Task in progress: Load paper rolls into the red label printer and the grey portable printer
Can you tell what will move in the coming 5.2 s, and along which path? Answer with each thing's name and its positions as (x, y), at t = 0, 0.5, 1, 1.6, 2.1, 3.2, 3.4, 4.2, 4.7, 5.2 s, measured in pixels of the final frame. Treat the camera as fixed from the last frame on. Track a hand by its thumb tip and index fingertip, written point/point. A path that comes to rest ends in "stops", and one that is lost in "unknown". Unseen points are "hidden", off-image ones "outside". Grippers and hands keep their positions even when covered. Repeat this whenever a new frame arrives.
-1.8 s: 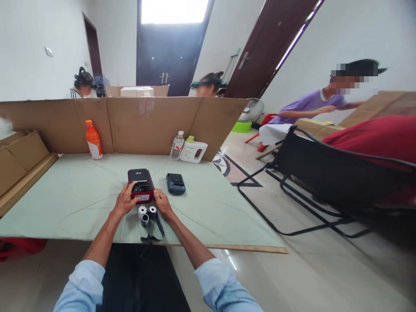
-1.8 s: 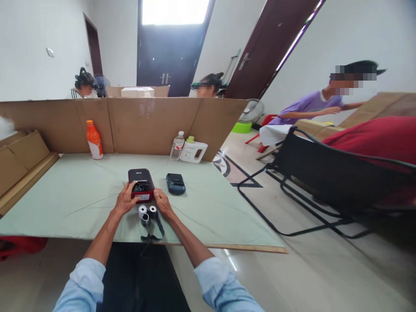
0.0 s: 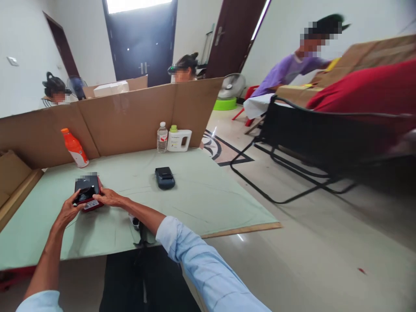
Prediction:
grey portable printer: (164, 178) (168, 176) (163, 178) (131, 191) stops
left hand: (88, 202)/(84, 190) (106, 192)/(108, 180) (157, 187)/(162, 179) (127, 202)/(125, 191) (128, 202)/(126, 191) (124, 190)/(124, 188) (125, 189)/(125, 186) (125, 188)/(124, 183) (129, 186)/(130, 179) (129, 187)/(130, 178)
right hand: (92, 196)/(95, 195) (151, 176)/(152, 170) (167, 174)/(166, 176) (138, 193)/(134, 189) (136, 201)/(136, 188) stops

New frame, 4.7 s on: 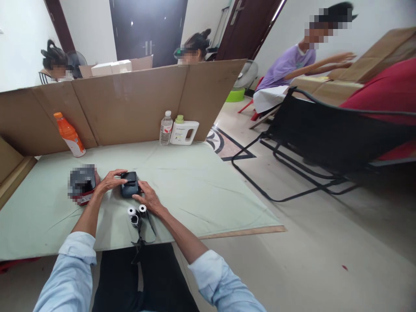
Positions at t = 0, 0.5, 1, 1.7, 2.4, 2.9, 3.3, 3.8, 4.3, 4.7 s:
small grey-tailed paper roll: hidden hidden hidden (130, 179) (128, 178) (128, 176) (131, 170) (158, 195) (161, 210) (156, 207)
right hand: (133, 196)/(134, 181) (133, 195)/(134, 180) (133, 194)/(135, 180) (133, 192)/(134, 178) (132, 177)/(131, 179) (130, 172)/(129, 175) (133, 165)/(132, 170) (168, 199)/(166, 201) (164, 224)/(164, 220) (168, 210)/(167, 215)

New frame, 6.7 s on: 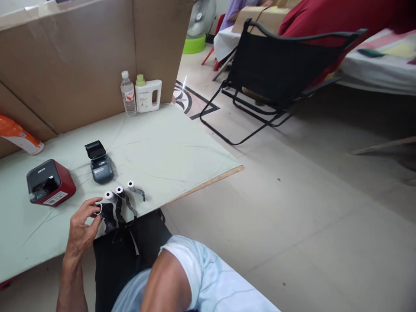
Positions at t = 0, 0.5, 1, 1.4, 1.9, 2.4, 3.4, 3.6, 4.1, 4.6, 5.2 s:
grey portable printer: (101, 167) (101, 167) (101, 167) (101, 167) (101, 167) (101, 167) (101, 167) (95, 173) (95, 174) (97, 174) (101, 170)
small black paper roll: (104, 210) (94, 201) (91, 178) (99, 167) (101, 167) (102, 166) (102, 168) (102, 168) hidden hidden hidden
left hand: (100, 213)/(102, 215) (88, 204)/(89, 204) (87, 182)/(88, 183) (92, 170)/(95, 172) (94, 171)/(96, 168) (94, 170)/(96, 160) (91, 167)/(93, 157) (94, 163)/(89, 150) (98, 180)/(99, 166) (105, 189)/(99, 168) (107, 183)/(103, 161)

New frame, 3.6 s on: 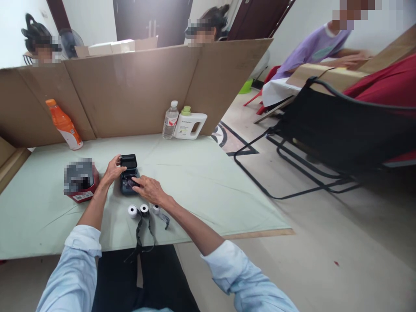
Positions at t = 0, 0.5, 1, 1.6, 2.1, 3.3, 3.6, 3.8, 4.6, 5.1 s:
red and black label printer: (81, 180) (81, 180) (81, 180) (81, 180) (81, 180) (88, 184) (119, 176) (130, 177) stops
grey portable printer: (129, 179) (130, 181) (130, 181) (134, 178) (165, 174) stops
left hand: (124, 168)/(122, 155) (124, 186)/(128, 173) (128, 196)/(127, 175) (131, 191)/(133, 170) (159, 186)/(163, 166) (88, 185)/(81, 177) (120, 183)/(113, 168) (131, 187)/(123, 169) (123, 189)/(121, 180) (123, 189)/(121, 182)
right hand: (133, 188)/(130, 180) (137, 187)/(133, 180) (139, 188)/(136, 176) (141, 186)/(139, 181) (169, 179)/(167, 174) (97, 200)/(93, 184) (130, 191)/(123, 179) (141, 189)/(133, 180) (142, 189)/(140, 174) (142, 189)/(139, 173)

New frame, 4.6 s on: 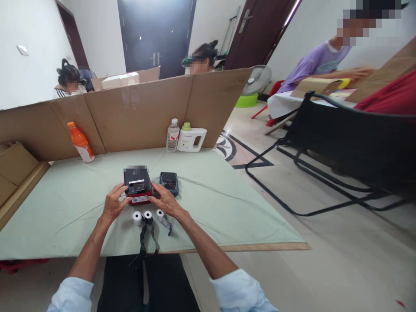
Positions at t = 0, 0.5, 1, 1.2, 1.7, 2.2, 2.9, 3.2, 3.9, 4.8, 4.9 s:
black-tailed paper roll: hidden hidden hidden hidden (137, 180) (136, 182) (139, 169) (172, 198) (169, 216) (167, 210) (164, 210)
left hand: (131, 197)/(129, 188) (131, 196)/(129, 191) (131, 196)/(129, 190) (131, 196)/(129, 190) (125, 182)/(129, 172) (125, 182)/(129, 168) (135, 175)/(140, 174) (163, 190)/(168, 194) (164, 212)/(172, 214) (154, 213)/(159, 216) (153, 213)/(158, 217)
right hand: (149, 197)/(147, 183) (148, 197)/(146, 182) (148, 197)/(145, 183) (148, 197)/(145, 183) (145, 195)/(142, 177) (140, 186)/(138, 187) (145, 164)/(144, 170) (188, 200)/(186, 204) (183, 239)/(179, 236) (168, 223)/(165, 208) (166, 223)/(163, 208)

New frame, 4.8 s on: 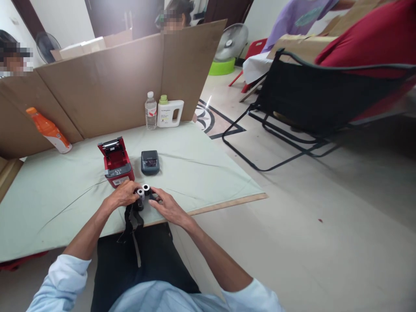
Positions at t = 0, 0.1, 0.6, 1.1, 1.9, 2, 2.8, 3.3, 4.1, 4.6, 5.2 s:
white paper roll with black tail: hidden hidden (120, 198) (121, 199) (113, 184) (112, 178) (116, 166) stops
left hand: (136, 195)/(141, 197) (135, 195)/(140, 197) (121, 200)/(127, 190) (120, 202)/(124, 194) (106, 186)/(111, 179) (106, 179)/(110, 173) (109, 167)/(114, 161) (110, 165)/(116, 160) (109, 168)/(117, 162) (105, 162)/(108, 158) (107, 168)/(107, 157)
right hand: (150, 201)/(146, 188) (147, 201)/(144, 188) (145, 202)/(142, 190) (147, 200)/(146, 190) (115, 198)/(115, 174) (114, 192)/(113, 173) (120, 174)/(117, 172) (120, 175)/(117, 173) (121, 178)/(117, 176) (124, 182)/(117, 172) (122, 188)/(117, 179)

